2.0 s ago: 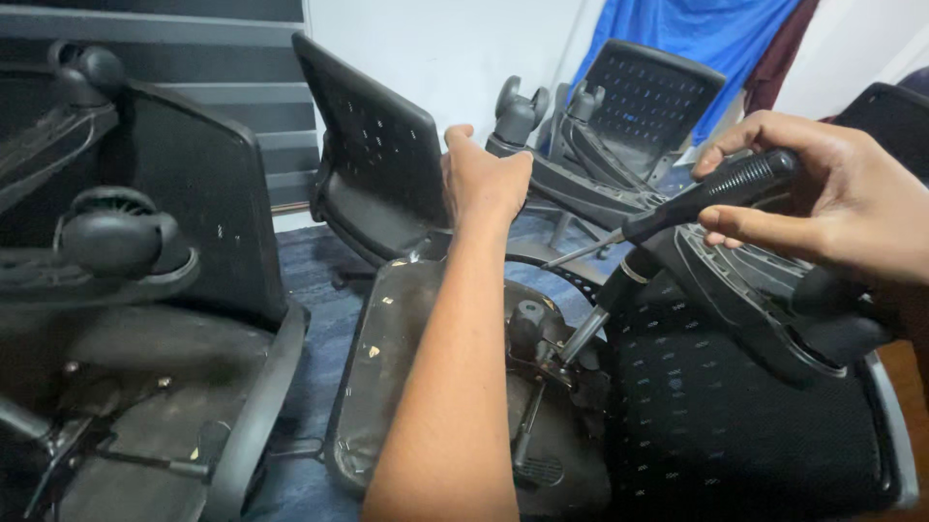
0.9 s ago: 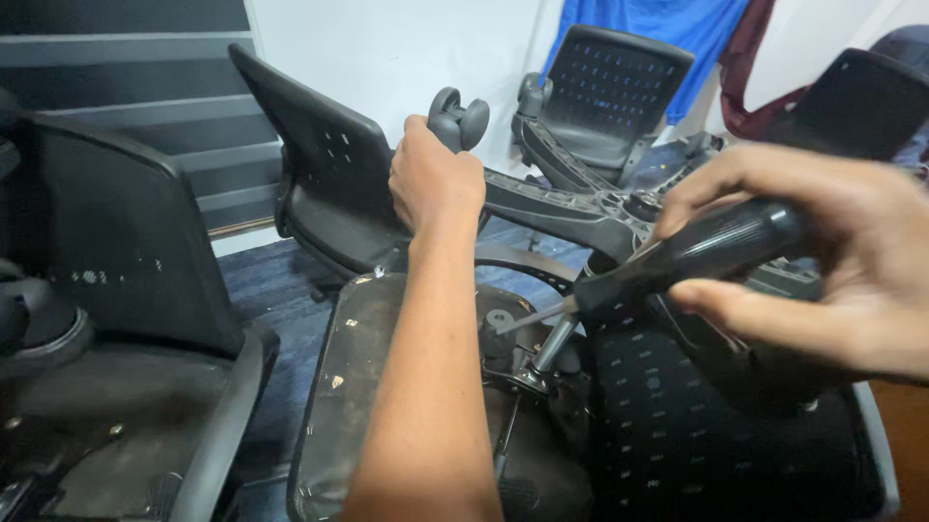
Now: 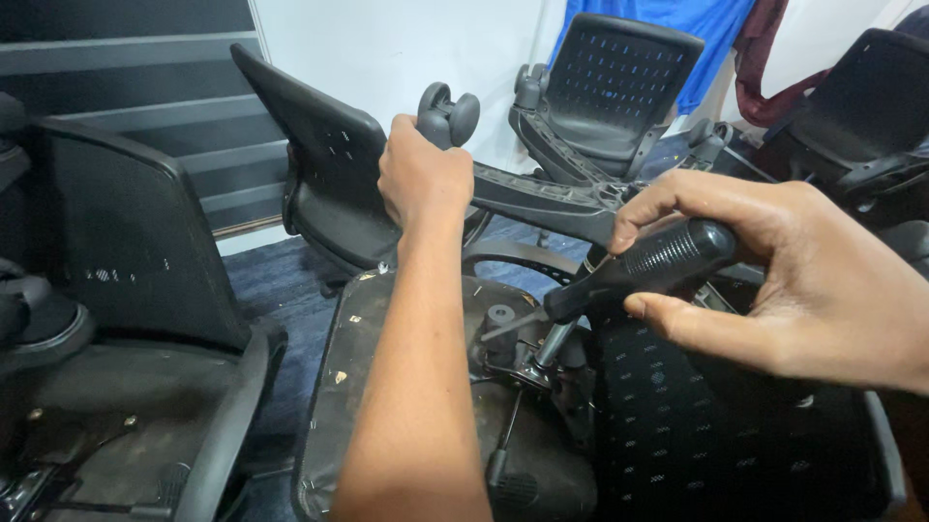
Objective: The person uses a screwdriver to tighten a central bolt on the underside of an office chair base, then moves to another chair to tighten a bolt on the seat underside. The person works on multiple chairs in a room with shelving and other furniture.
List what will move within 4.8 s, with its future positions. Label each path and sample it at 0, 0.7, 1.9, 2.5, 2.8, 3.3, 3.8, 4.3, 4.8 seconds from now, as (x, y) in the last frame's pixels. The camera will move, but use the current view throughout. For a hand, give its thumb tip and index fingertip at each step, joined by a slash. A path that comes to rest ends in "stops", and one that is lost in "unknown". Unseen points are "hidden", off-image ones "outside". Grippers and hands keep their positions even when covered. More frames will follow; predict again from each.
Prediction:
black-handled screwdriver: (617, 280) (645, 248) (668, 215) (656, 193) (670, 184) (650, 204) (679, 99) (596, 111) (600, 118)
black office chair's five-star wheeled base: (627, 207) (612, 198) (619, 174) (612, 165) (622, 165) (607, 184) (595, 189) (596, 179) (581, 180)
left hand: (448, 157)/(412, 125) (444, 159)/(414, 132) (449, 152)/(421, 130) (441, 150)/(398, 123) (452, 161)/(413, 126) (450, 179)/(425, 138) (459, 181)/(426, 151) (460, 176)/(418, 139) (433, 196)/(420, 164)
right hand: (644, 312)/(626, 260) (673, 280)/(653, 235) (695, 236)/(671, 191) (677, 209)/(659, 167) (693, 202)/(683, 165) (673, 222)/(669, 185) (708, 81)/(695, 101) (621, 90)/(639, 70) (632, 104)/(648, 85)

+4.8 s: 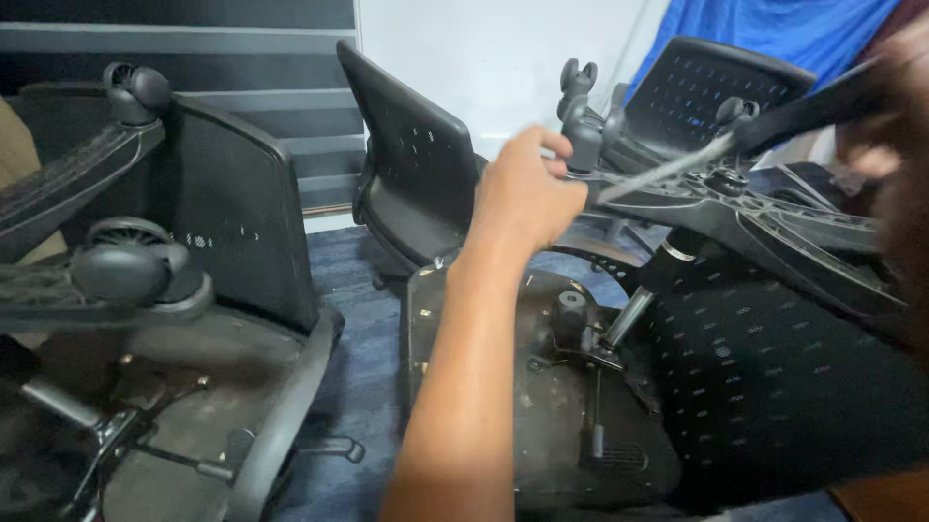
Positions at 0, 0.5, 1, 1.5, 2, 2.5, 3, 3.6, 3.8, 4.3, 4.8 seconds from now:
black-handled screwdriver: (769, 130) (491, 294) (470, 321) (468, 330) (469, 319) (473, 325) (468, 329) (470, 325) (466, 325) (464, 330) (457, 328)
black office chair's five-star wheeled base: (723, 194) (697, 219) stops
left hand: (576, 190)/(563, 157) (481, 288)/(481, 258) (459, 310)/(458, 298) (470, 311)/(470, 298) (461, 335)/(458, 319) (460, 338)/(467, 319) (467, 335)/(472, 321) (470, 336)/(469, 319) (472, 338)/(461, 314) stops
right hand: (816, 118)/(834, 101) (464, 308)/(475, 293) (449, 330)/(464, 319) (461, 337)/(467, 330) (446, 323)/(479, 348) (459, 343)/(454, 314) (456, 347)/(466, 317) (456, 344)/(464, 314) (461, 336)/(482, 325) (453, 337)/(477, 333) (451, 338)/(465, 324)

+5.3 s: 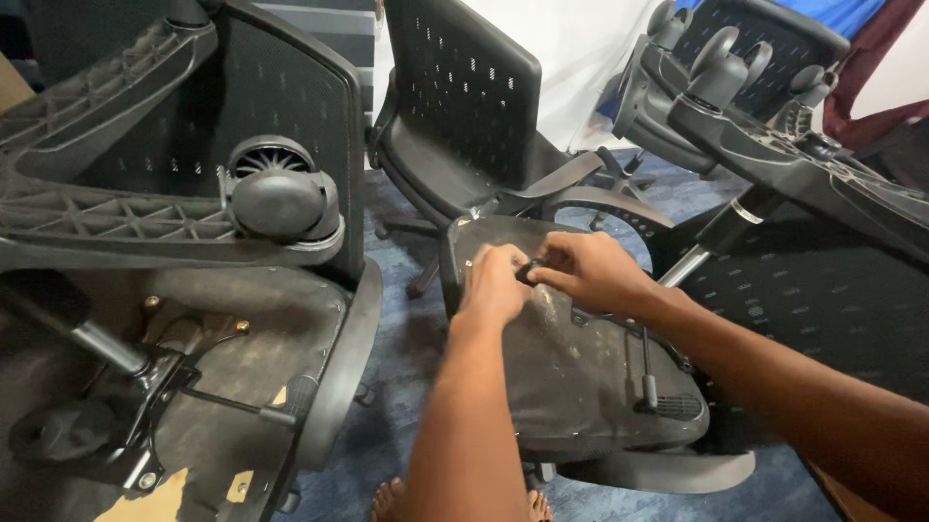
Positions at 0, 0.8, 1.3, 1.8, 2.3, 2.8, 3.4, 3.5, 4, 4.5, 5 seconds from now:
black-handled screwdriver: (525, 273) (532, 273) (535, 270) (534, 262) (527, 253) (527, 253) (530, 253) (532, 256) (531, 254) (532, 258) (530, 273)
left hand: (529, 288)/(519, 259) (538, 287)/(528, 264) (537, 286)/(528, 263) (537, 277)/(525, 258) (531, 268)/(516, 245) (531, 267)/(514, 244) (531, 267)/(512, 245) (535, 274)/(514, 250) (535, 273)/(513, 247) (530, 267)/(520, 252) (533, 293)/(517, 262)
right hand: (532, 276)/(547, 268) (536, 278)/(556, 268) (537, 278)/(558, 271) (531, 267)/(553, 266) (534, 263)/(534, 247) (536, 263)/(531, 242) (534, 262)/(533, 244) (533, 259)/(543, 250) (532, 265)/(548, 256) (531, 263)/(556, 259) (528, 263)/(555, 267)

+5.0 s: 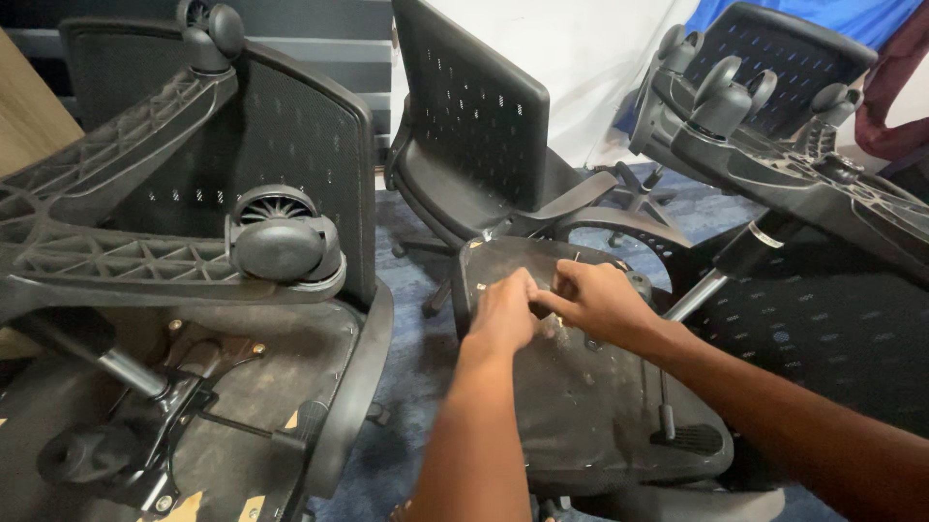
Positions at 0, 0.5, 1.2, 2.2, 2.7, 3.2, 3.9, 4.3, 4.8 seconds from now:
right hand: (536, 298)/(563, 301) (529, 296)/(557, 290) (542, 306)/(555, 288) (543, 306)/(563, 300) (544, 300)/(567, 315) (549, 312)/(554, 293) (544, 308)/(568, 307) (552, 326)/(554, 305) (547, 330)/(548, 302)

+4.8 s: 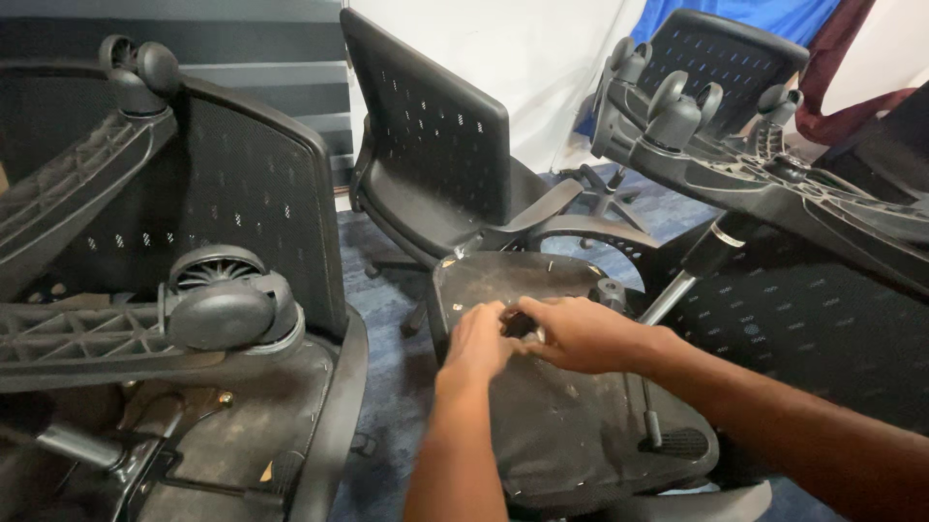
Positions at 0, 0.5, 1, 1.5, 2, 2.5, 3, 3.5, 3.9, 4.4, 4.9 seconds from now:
right hand: (522, 346)/(521, 316) (514, 320)/(545, 327) (513, 325)/(531, 310) (514, 319)/(531, 304) (514, 330)/(530, 316) (520, 331)/(533, 314) (524, 327)/(537, 312) (528, 333)/(533, 308) (521, 317)/(554, 319) (514, 322)/(544, 320) (525, 321)/(547, 313)

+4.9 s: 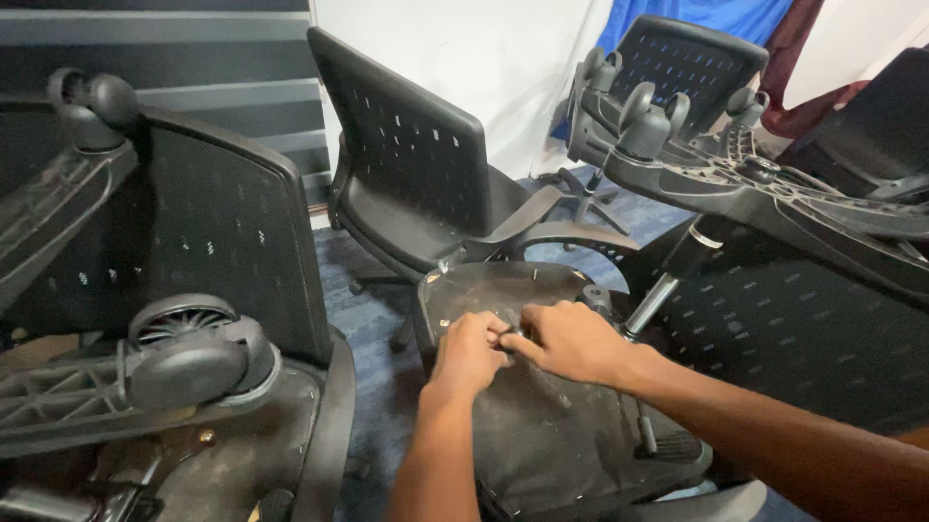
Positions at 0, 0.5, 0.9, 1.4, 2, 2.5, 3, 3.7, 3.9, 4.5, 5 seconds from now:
black-handled screwdriver: (512, 334) (522, 337) (515, 343) (515, 346) (507, 339) (521, 341) (515, 344) (514, 328) (516, 325) (536, 346) (535, 345)
left hand: (506, 361)/(501, 330) (520, 367)/(508, 338) (514, 375)/(500, 340) (519, 378)/(502, 342) (511, 371)/(501, 334) (519, 368)/(501, 341) (515, 371)/(505, 336) (514, 359)/(510, 327) (522, 357)/(510, 326) (528, 356)/(512, 331) (532, 363)/(516, 325)
right hand: (510, 343)/(532, 332) (514, 354)/(532, 340) (505, 340)/(540, 347) (506, 339)/(533, 337) (502, 346)/(527, 341) (507, 335)/(540, 351) (507, 347)/(513, 337) (504, 341)/(521, 329) (514, 341)/(526, 325) (549, 363)/(528, 336) (548, 367)/(525, 339)

